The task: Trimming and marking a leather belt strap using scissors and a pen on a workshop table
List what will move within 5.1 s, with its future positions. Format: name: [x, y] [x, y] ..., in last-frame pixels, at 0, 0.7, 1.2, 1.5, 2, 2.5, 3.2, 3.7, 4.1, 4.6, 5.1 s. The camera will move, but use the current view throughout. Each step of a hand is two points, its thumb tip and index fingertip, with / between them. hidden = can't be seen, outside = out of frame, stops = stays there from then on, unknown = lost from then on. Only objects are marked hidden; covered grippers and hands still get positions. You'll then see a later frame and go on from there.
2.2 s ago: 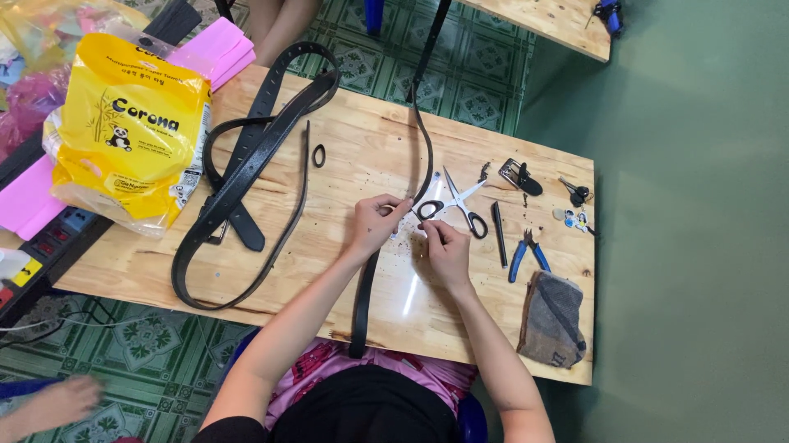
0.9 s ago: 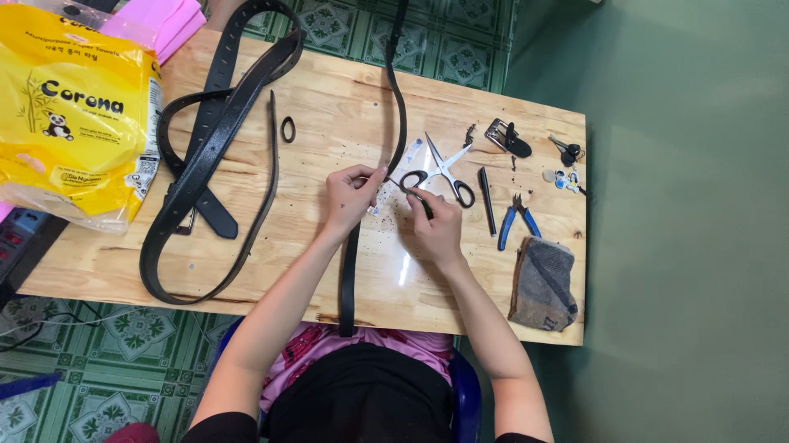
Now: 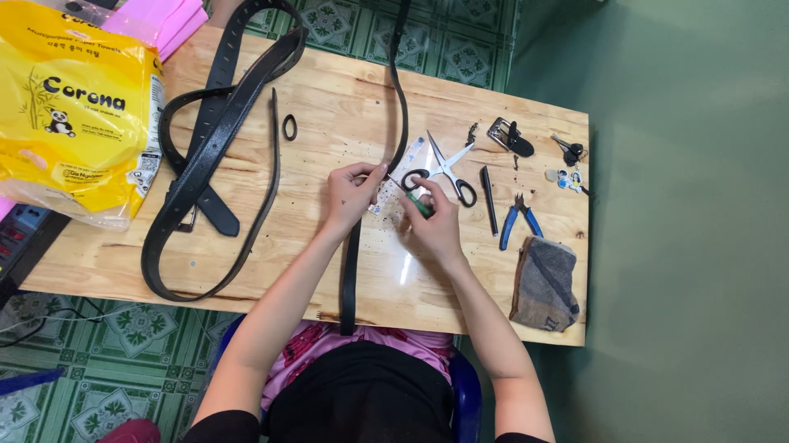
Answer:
black leather belt strap: [376, 186] [377, 187] [377, 186] [377, 185] [375, 186] [377, 190] [378, 191] [372, 191] [364, 189] [357, 181] [345, 164]
green-handled awl: [415, 201] [421, 199] [424, 196] [432, 196] [423, 198] [429, 195] [430, 197] [438, 197] [423, 199] stops
left hand: [383, 168]/[386, 170] [385, 171]/[386, 175] [386, 168]/[386, 176] [383, 166]/[383, 174] [384, 160]/[388, 171] [387, 162]/[389, 175] [388, 163]/[390, 177] [376, 162]/[381, 166] [381, 165]/[388, 161] [367, 157]/[378, 157] [345, 146]/[353, 154]
right hand: [395, 203]/[403, 186] [412, 193]/[410, 199] [412, 192]/[415, 188] [422, 189]/[422, 189] [414, 193]/[414, 192] [419, 187]/[417, 186] [420, 189]/[419, 190] [428, 186]/[427, 188] [412, 196]/[415, 192] stops

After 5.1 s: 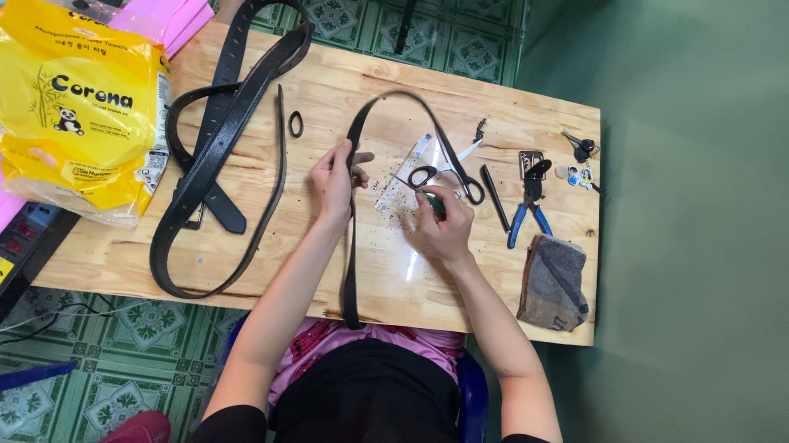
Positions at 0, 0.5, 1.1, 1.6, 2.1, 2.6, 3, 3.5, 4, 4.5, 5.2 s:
black leather belt strap: [350, 160] [373, 185] [374, 187] [376, 186] [378, 186] [376, 188] [380, 189] stops
left hand: [350, 142]/[359, 150] [383, 154]/[392, 160] [387, 156]/[396, 163] [390, 160]/[395, 168] [394, 161]/[393, 167] [391, 162]/[392, 166] [395, 167]/[395, 168] [396, 166]/[395, 167] [396, 164]/[394, 164] [398, 169]/[397, 168] [395, 169]/[397, 170]
right hand: [417, 194]/[421, 190] [422, 189]/[424, 185] [419, 191]/[419, 184] [420, 193]/[415, 185] [415, 194]/[412, 186] [416, 191]/[419, 185] [414, 195]/[409, 192] [407, 194]/[408, 194] [411, 194]/[413, 190] [408, 193]/[408, 188] [407, 194]/[405, 189]

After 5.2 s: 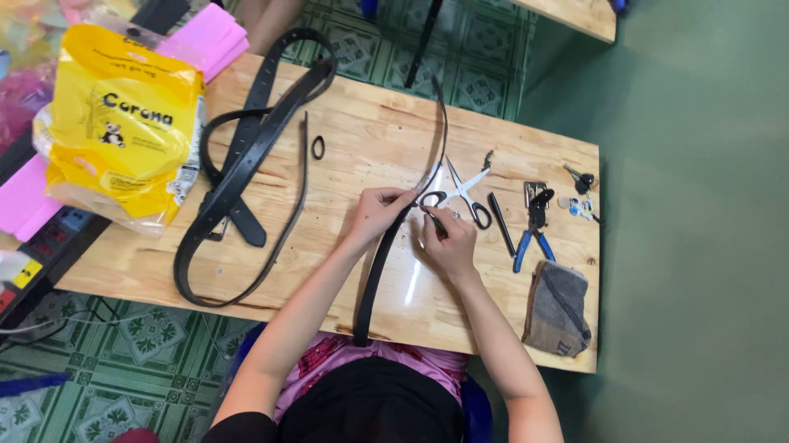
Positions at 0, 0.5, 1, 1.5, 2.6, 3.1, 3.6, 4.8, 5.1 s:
black leather belt strap: [403, 213] [387, 200] [392, 205] [393, 206] [383, 207] stops
green-handled awl: [435, 221] [424, 201] [426, 207] stops
left hand: [414, 193]/[415, 194] [395, 181]/[403, 179] [394, 178]/[400, 191] [396, 178]/[401, 186] [389, 179]/[396, 186] [390, 180]/[396, 179] stops
right hand: [426, 216]/[424, 211] [415, 198]/[410, 190] [417, 202]/[417, 198] [414, 205]/[416, 199] [416, 205]/[419, 199] [411, 208]/[406, 206] [413, 204]/[407, 203] [412, 204]/[397, 215] [413, 210]/[417, 206]

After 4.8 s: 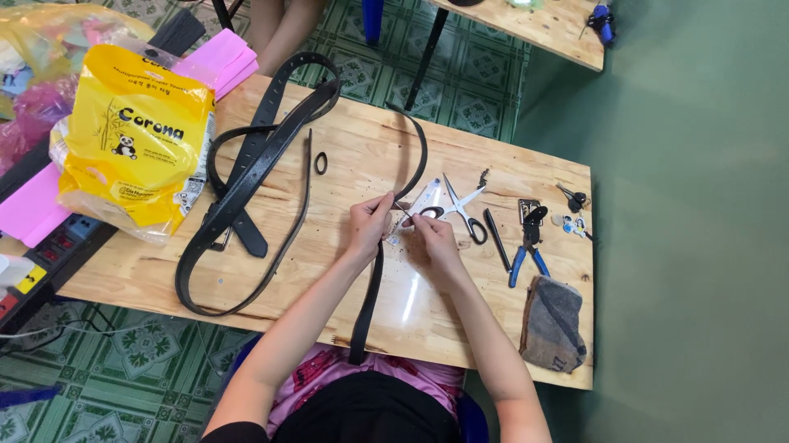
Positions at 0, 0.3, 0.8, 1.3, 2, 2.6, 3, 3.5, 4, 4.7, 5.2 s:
right hand: [407, 216]/[393, 227] [408, 222]/[412, 218] [409, 218]/[407, 215] [413, 214]/[407, 219] [407, 221]/[410, 214] [408, 222]/[411, 221] [407, 222]/[412, 219] [409, 220]/[414, 221] [408, 221]/[416, 217] [419, 217]/[410, 225] [417, 214]/[420, 215]

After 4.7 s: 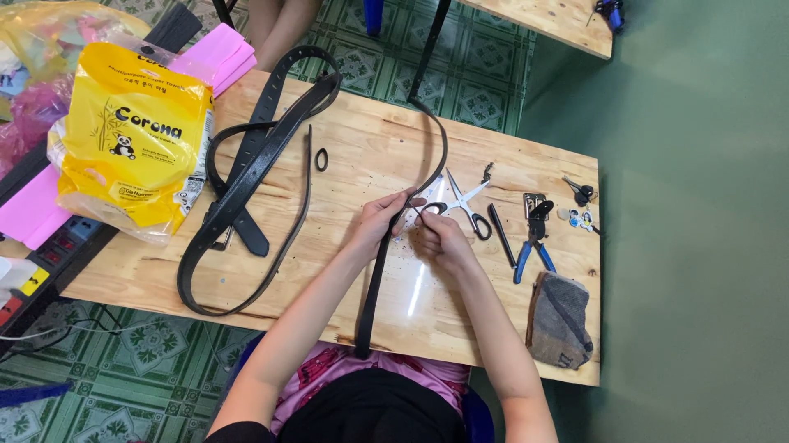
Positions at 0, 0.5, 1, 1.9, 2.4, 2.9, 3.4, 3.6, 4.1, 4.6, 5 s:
black leather belt strap: [398, 214] [398, 214] [401, 215] [402, 215] [408, 219] [400, 217] [402, 218] [399, 219] [404, 219] [410, 224] [414, 228]
left hand: [406, 192]/[414, 187] [407, 193]/[414, 185] [410, 199]/[417, 191] [404, 199]/[412, 185] [410, 204]/[418, 189] [402, 199]/[406, 183] [403, 201]/[407, 185] [406, 197]/[409, 176] [408, 202]/[404, 175] [421, 211]/[411, 172] [428, 220]/[420, 186]
right hand: [423, 212]/[414, 221] [421, 210]/[424, 211] [420, 213]/[417, 225] [419, 211]/[420, 209] [426, 216]/[425, 232] [424, 213]/[423, 207] [425, 213]/[420, 228] [426, 208]/[419, 218] [423, 211]/[423, 202] [429, 207]/[426, 200] [428, 213]/[422, 208]

